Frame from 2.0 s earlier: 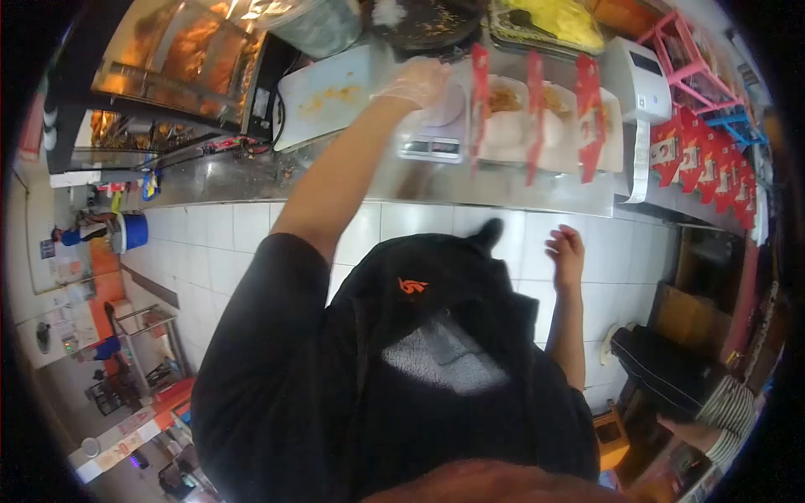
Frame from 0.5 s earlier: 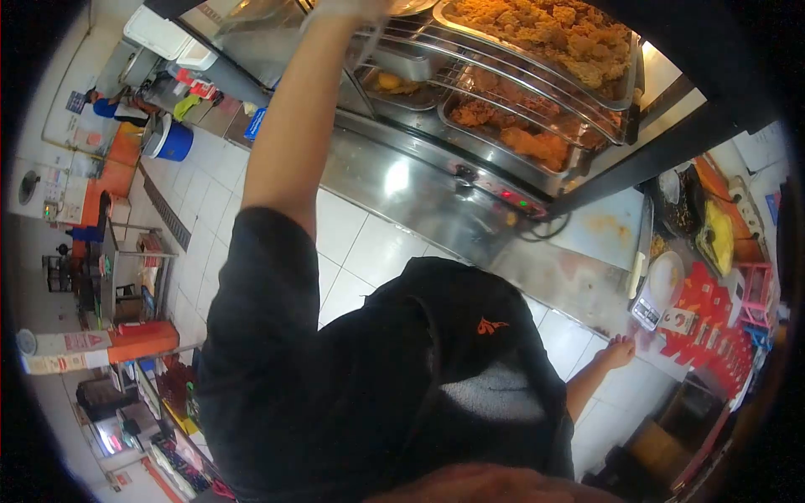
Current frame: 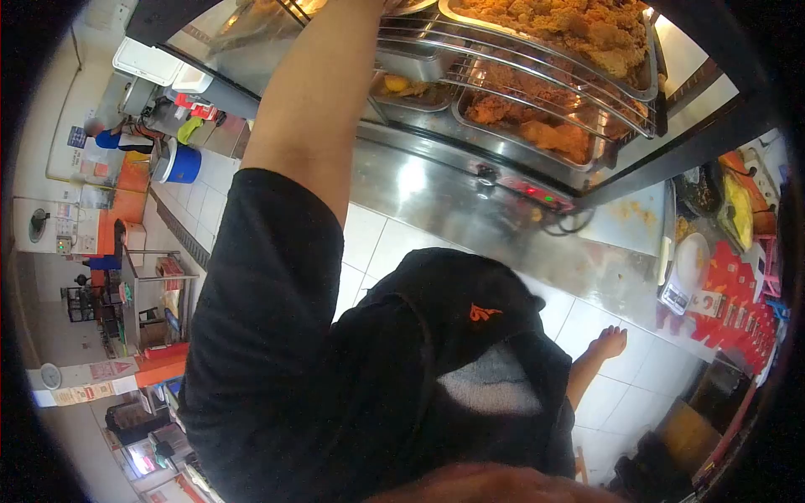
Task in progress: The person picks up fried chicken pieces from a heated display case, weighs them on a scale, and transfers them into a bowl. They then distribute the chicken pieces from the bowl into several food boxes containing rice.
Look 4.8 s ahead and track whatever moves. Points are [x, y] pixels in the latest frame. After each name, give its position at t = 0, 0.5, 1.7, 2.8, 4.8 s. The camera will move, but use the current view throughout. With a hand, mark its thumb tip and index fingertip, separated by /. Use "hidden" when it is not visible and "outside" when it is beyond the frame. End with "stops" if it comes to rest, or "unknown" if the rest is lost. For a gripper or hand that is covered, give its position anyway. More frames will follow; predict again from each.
left hand: outside outside outside [701, 283]/[708, 267] unknown
right hand: [625, 328]/[623, 330] [626, 323]/[625, 322] [618, 350]/[617, 349] [692, 356]/[693, 357] unknown

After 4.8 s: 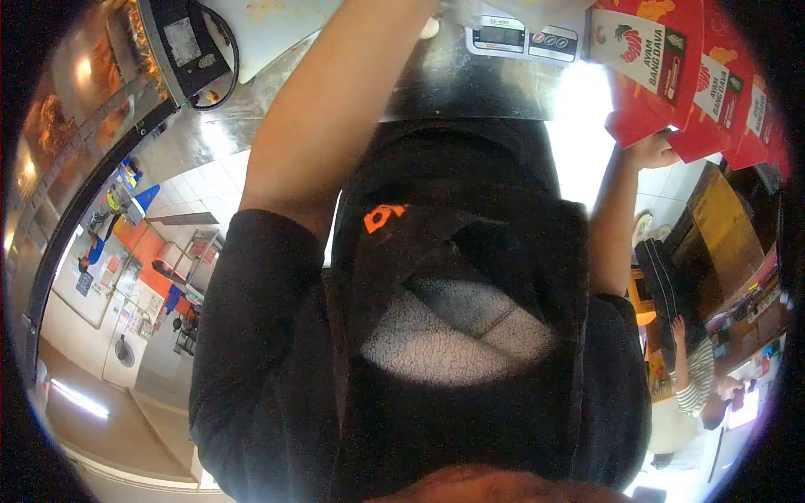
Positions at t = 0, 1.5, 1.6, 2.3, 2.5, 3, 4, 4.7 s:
translucent plastic bowl: [526, 5] [526, 5] [526, 5] [526, 5] [526, 5] [523, 11] [753, 297] hidden
handful of fried chicken pieces: hidden hidden hidden outside outside [567, 32] [766, 322] hidden

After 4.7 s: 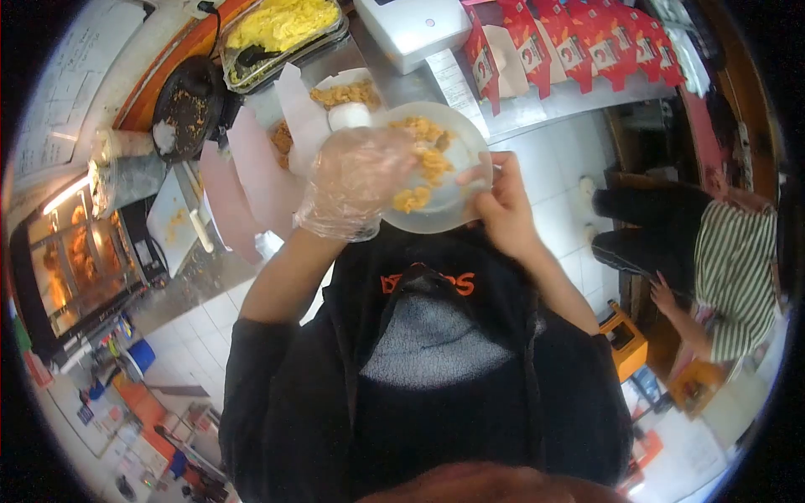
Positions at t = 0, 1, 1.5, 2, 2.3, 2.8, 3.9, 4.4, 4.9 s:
translucent plastic bowl: [429, 167] [513, 95] [529, 46] [491, 8] [499, 22] [510, 60] [534, 41] [560, 66] [564, 69]
handful of fried chicken pieces: [425, 161] [548, 83] [554, 40] [505, 5] [513, 19] [522, 53] [506, 64] stops
red food box with rice: [493, 60] [493, 60] [495, 61] [496, 63] [502, 89] [486, 113] [494, 89] [490, 99] [488, 79]
left hand: [405, 161]/[416, 135] [523, 62]/[535, 45] [507, 40]/[511, 20] [489, 59]/[466, 61] [489, 78]/[471, 85] [460, 96]/[447, 104] [509, 107]/[501, 107] [503, 102]/[496, 104] [541, 125]/[537, 118]
right hand: [478, 195]/[481, 162] [566, 96]/[557, 78] [580, 51]/[572, 36] outside [532, 3]/outside [547, 49]/[543, 36] [567, 64]/[573, 43] [589, 89]/[600, 70] [592, 104]/[609, 84]

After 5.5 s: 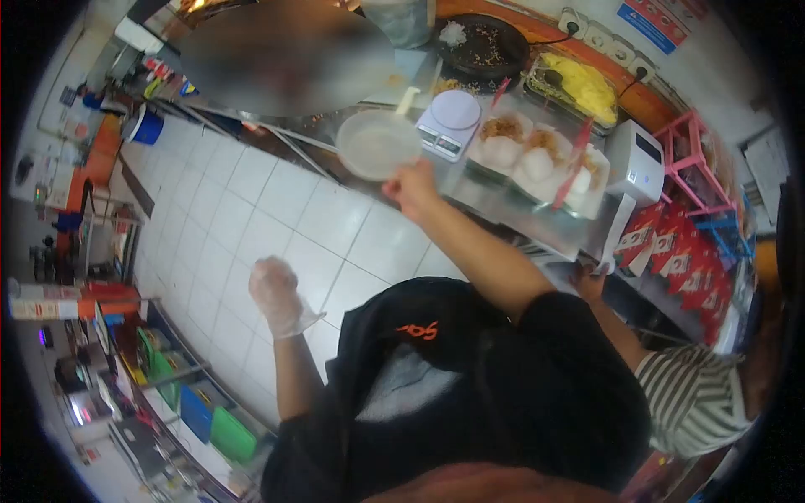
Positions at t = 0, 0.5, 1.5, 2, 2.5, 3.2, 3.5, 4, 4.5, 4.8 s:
translucent plastic bowl: [379, 145] [447, 106] [457, 102] stops
handful of fried chicken pieces: hidden hidden hidden hidden hidden hidden hidden hidden outside [220, 41]
left hand: [263, 265]/[281, 274] [289, 142]/[286, 138] [360, 72]/[366, 64] outside unknown
right hand: [403, 171]/[416, 157] [426, 137]/[451, 138] [376, 181]/[388, 179] [325, 121]/[336, 117] unknown

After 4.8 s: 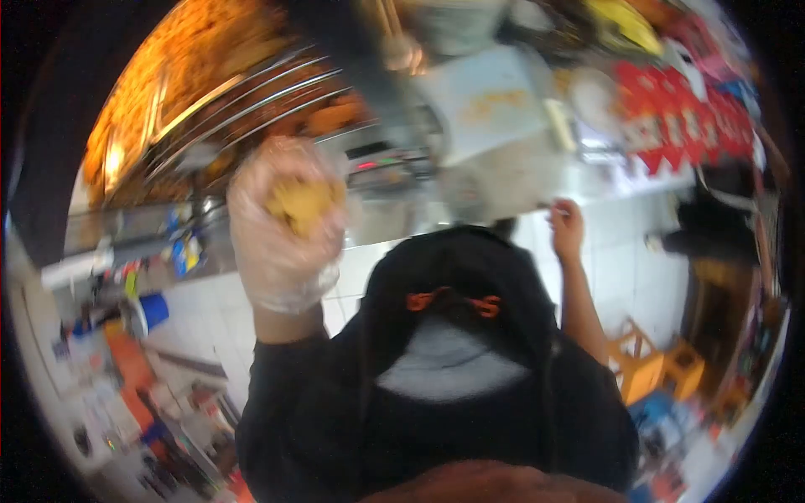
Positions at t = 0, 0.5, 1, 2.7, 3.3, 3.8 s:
handful of fried chicken pieces: [303, 204] [611, 109] [597, 108] stops
left hand: [346, 202]/[320, 175] [628, 119]/[617, 103] [598, 77]/[590, 59] [627, 111]/[619, 105] [628, 102]/[620, 110] [581, 107]/[598, 87]
right hand: [553, 210]/[556, 203] [621, 178]/[624, 174] [619, 173]/[622, 168] [617, 174]/[620, 172] [619, 173]/[623, 171] [620, 166]/[616, 173]

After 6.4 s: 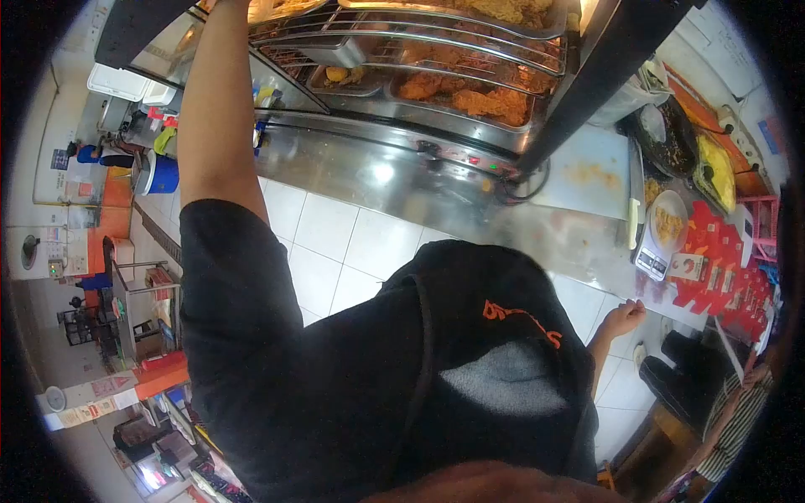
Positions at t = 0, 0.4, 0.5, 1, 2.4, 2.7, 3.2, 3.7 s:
left hand: outside [358, 72]/[373, 80] [534, 205]/[538, 198] [677, 227]/[692, 217] [660, 217]/[659, 208] [673, 220]/[673, 212] [683, 227]/[693, 225] [650, 202]/[652, 197]
right hand: [632, 301]/[637, 299] [630, 319]/[633, 315] [639, 322]/[640, 319] [649, 338]/[650, 336] [578, 405]/[576, 404] [580, 400]/[578, 399] [580, 398]/[577, 397] [593, 397]/[592, 395]

